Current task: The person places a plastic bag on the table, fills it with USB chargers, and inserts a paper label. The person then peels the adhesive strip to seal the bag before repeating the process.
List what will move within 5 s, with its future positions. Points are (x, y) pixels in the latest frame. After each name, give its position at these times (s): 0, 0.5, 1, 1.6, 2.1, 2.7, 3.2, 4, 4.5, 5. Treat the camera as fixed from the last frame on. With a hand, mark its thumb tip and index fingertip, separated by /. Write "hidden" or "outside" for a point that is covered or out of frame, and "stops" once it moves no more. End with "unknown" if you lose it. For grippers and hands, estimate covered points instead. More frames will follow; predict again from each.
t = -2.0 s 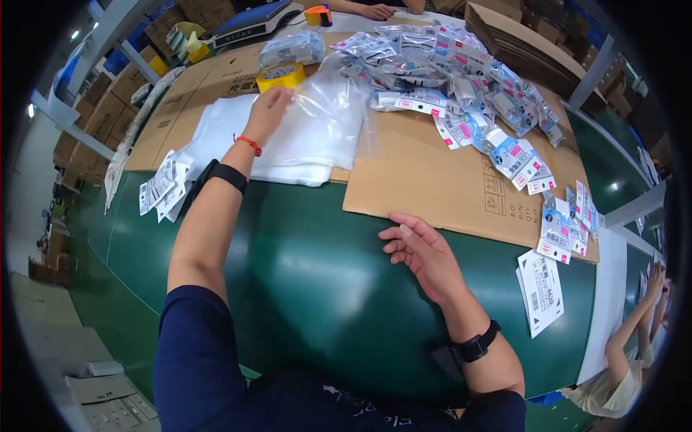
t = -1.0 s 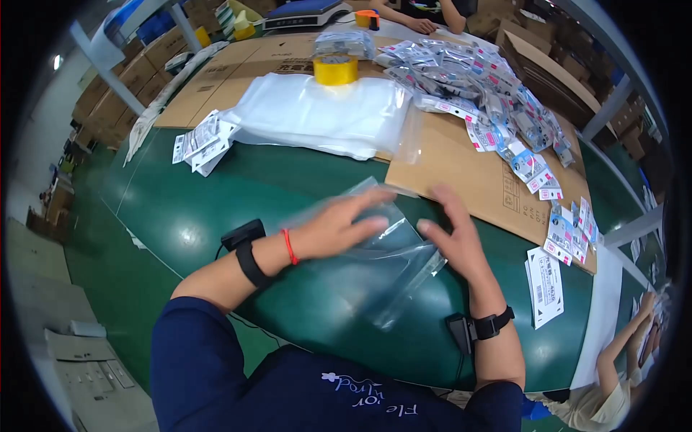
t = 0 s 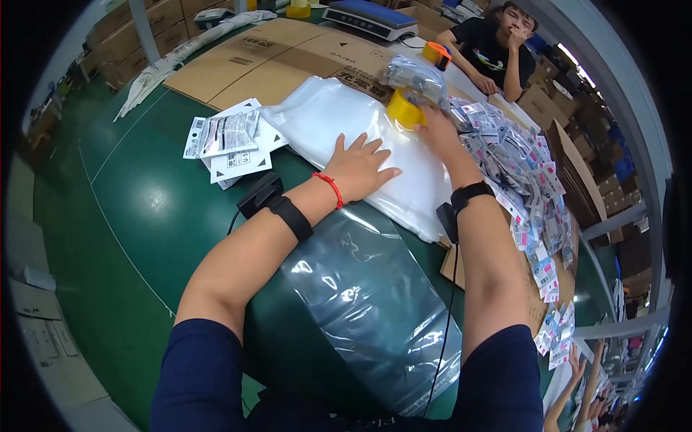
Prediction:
clear plastic bag: (373, 308) (373, 308) (362, 302) (393, 304) (398, 310) stops
bunch of USB charger packs: (548, 329) (548, 329) (548, 329) (548, 329) (504, 276) (485, 262) (430, 270) (459, 311) (462, 313) (446, 337)
left hand: (395, 174)/(385, 154) (387, 164)/(377, 142) (344, 283)/(360, 245) (368, 291)/(383, 255) (414, 325)/(437, 296) (449, 336)/(466, 309) (440, 295)/(441, 273) (462, 308)/(468, 305) (464, 336)/(467, 307) (463, 316)/(474, 317)
right hand: (421, 121)/(422, 104) (414, 134)/(409, 110) (400, 391)/(392, 362) (519, 342)/(545, 319) (530, 274)/(542, 269) (480, 295)/(486, 278) (504, 286)/(511, 266) (447, 354)/(466, 320) (485, 330)/(477, 306) (468, 351)/(479, 334)

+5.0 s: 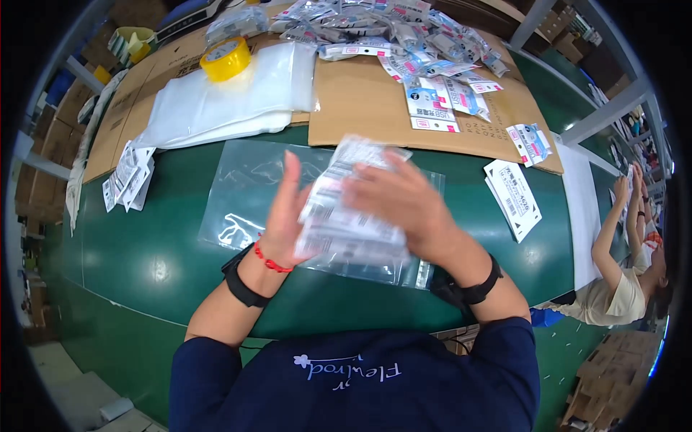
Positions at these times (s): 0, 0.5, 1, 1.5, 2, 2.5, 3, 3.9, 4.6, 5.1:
clear plastic bag: (308, 207) (308, 207) (308, 207) (308, 207) (308, 207) (308, 207) (318, 212) (322, 212) (325, 216) (336, 219)
bunch of USB charger packs: (351, 205) (344, 200) (346, 200) (344, 193) (340, 191) (374, 191) (466, 195) (435, 250) (382, 228) (334, 220)
USB charger pack: (429, 104) (427, 101) (382, 105) (387, 114) (336, 196) (372, 212) (466, 202) (436, 251) (380, 231) (332, 225)
left hand: (328, 170)/(363, 167) (329, 174)/(321, 143) (331, 173)/(326, 144) (314, 165)/(324, 132) (324, 167)/(311, 128) (328, 178)/(305, 126) (400, 225)/(389, 218) (404, 234)/(401, 231) (426, 318)/(432, 307) (434, 330)/(443, 317)
right hand: (378, 206)/(359, 178) (420, 142)/(423, 112) (419, 107)/(403, 87) (409, 139)/(385, 114) (369, 239)/(332, 218) (388, 193)/(379, 168) (474, 185)/(466, 174) (425, 241)/(414, 227) (381, 214)/(371, 206) (364, 227)/(362, 209)

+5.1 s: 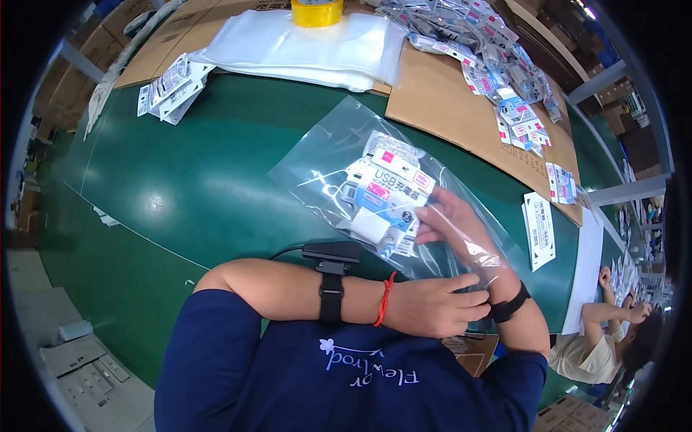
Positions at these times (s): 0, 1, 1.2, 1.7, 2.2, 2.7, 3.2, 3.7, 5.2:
clear plastic bag: (384, 194) (413, 211) (420, 215) (413, 213) stops
bunch of USB charger packs: (386, 194) (331, 154) stops
USB charger pack: (386, 198) (325, 159) stops
bunch of USB charger packs: hidden (514, 118) (514, 118) (486, 112) (405, 155) (405, 156) (406, 161) (416, 167) (473, 234)
USB charger pack: hidden hidden hidden hidden (494, 127) (472, 143) (469, 112) (496, 122) hidden
right hand: (416, 210)/(413, 193) (547, 158)/(545, 144) (534, 120)/(557, 113) (505, 137)/(502, 118) (472, 134)/(474, 117) (501, 158)/(505, 146) (474, 133)/(472, 113) (488, 128)/(488, 124) (497, 221)/(499, 191)

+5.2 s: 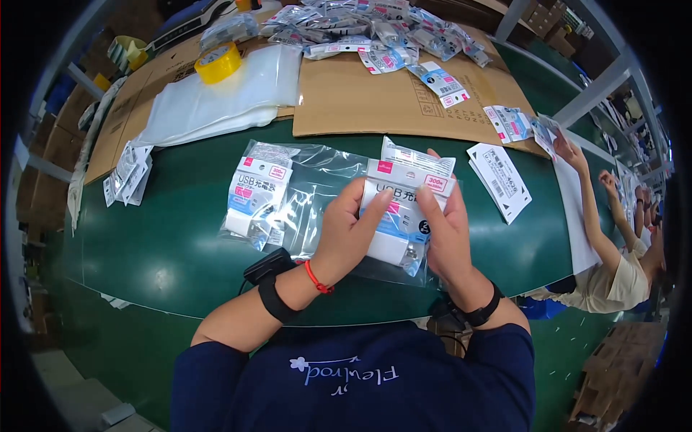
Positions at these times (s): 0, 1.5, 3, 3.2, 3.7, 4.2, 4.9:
clear plastic bag: (324, 205) (311, 215) (339, 219) (339, 219) (341, 217) (349, 227) (349, 227)
bunch of USB charger packs: (404, 211) (343, 241) (260, 174) (244, 180) (252, 183) stops
bunch of USB charger packs: (439, 83) (439, 83) (439, 83) (439, 83) (418, 78) (379, 175) (336, 187)
left hand: (392, 198)/(392, 188) (428, 280)/(428, 272) (346, 206)/(335, 166) (327, 205)/(313, 164) (394, 277)/(407, 234) (343, 187)/(364, 180) (320, 190)/(334, 179)
right hand: (425, 187)/(425, 158) (363, 220)/(349, 209) (360, 209)/(351, 201) (448, 194)/(428, 198) (418, 101)/(421, 80) (479, 106)/(479, 85) (433, 102)/(427, 85)

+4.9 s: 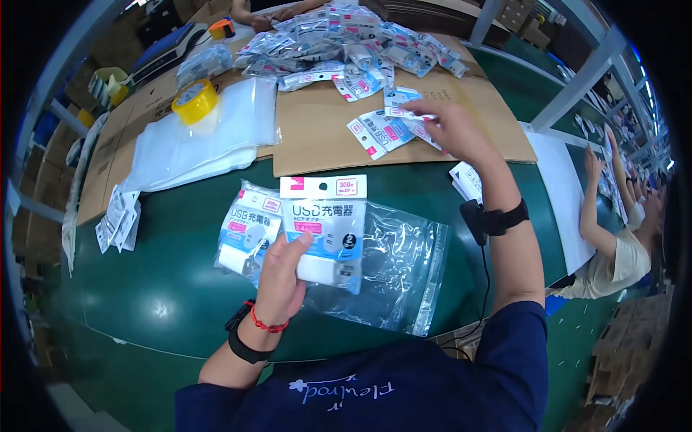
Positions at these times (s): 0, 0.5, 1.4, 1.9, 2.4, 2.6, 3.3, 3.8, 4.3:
bunch of USB charger packs: (323, 232) (282, 215) (326, 205) (359, 198) (293, 247) (304, 250) (295, 260) (296, 255) (288, 255)
USB charger pack: hidden hidden (404, 108) (404, 108) (404, 108) (405, 107) (342, 116) (345, 122) (292, 258)
left hand: (309, 235)/(321, 222) (259, 227)/(277, 214) (309, 223)/(329, 210) (326, 239)/(317, 203) (275, 232)/(279, 188) (284, 239)/(275, 188) (288, 249)/(276, 198) (272, 236)/(275, 188) (271, 229)/(269, 185)
right hand: (412, 127)/(406, 109) (364, 109)/(353, 91) (353, 251)/(324, 213) (385, 218)/(379, 181) (368, 236)/(332, 220) (394, 129)/(398, 99) (381, 130)/(368, 116) (352, 142)/(345, 115) (338, 296)/(301, 285)

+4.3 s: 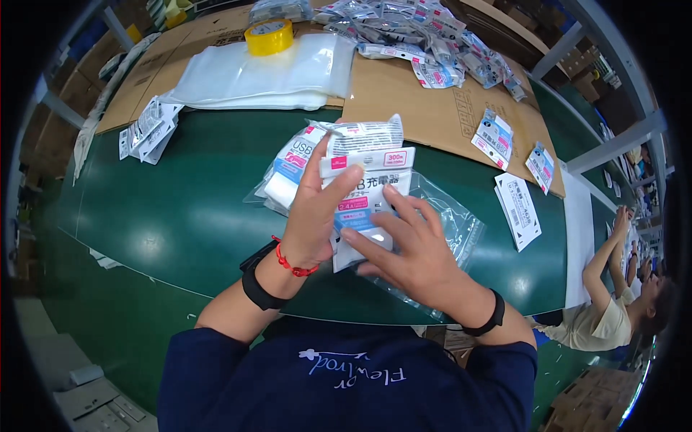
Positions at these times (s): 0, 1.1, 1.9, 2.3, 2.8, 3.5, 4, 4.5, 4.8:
clear plastic bag: (368, 221) (381, 218) (357, 223) (349, 219) (354, 227) (384, 243) stops
bunch of USB charger packs: (365, 194) (490, 284) (415, 258) (380, 230) (352, 221) (367, 225) stops
USB charger pack: (365, 200) (488, 291) (417, 262) (380, 229) (352, 223) (366, 227) stops
USB charger pack: (493, 138) (493, 138) (493, 138) (493, 138) (493, 138) (500, 140) (422, 168) (319, 153) (313, 162)
USB charger pack: (540, 167) (540, 167) (540, 167) (540, 167) (540, 167) (540, 167) (540, 167) (530, 164) (474, 138)
USB charger pack: hidden hidden hidden hidden hidden (566, 185) (566, 185) (513, 137) (490, 120)
left hand: (353, 165)/(349, 128) (433, 266)/(430, 261) (427, 334)/(420, 344) (438, 322)/(433, 336) (428, 335)/(422, 348) (405, 291)/(417, 279) (412, 213)/(408, 158) (319, 167)/(336, 146) (306, 168)/(320, 149)
right hand: (382, 256)/(357, 232) (499, 278)/(491, 262) (426, 238)/(413, 230) (404, 217)/(396, 206) (375, 239)/(369, 246) (494, 152)/(505, 135) (443, 163)/(436, 145) (549, 151)/(564, 162) (488, 126)/(500, 112)

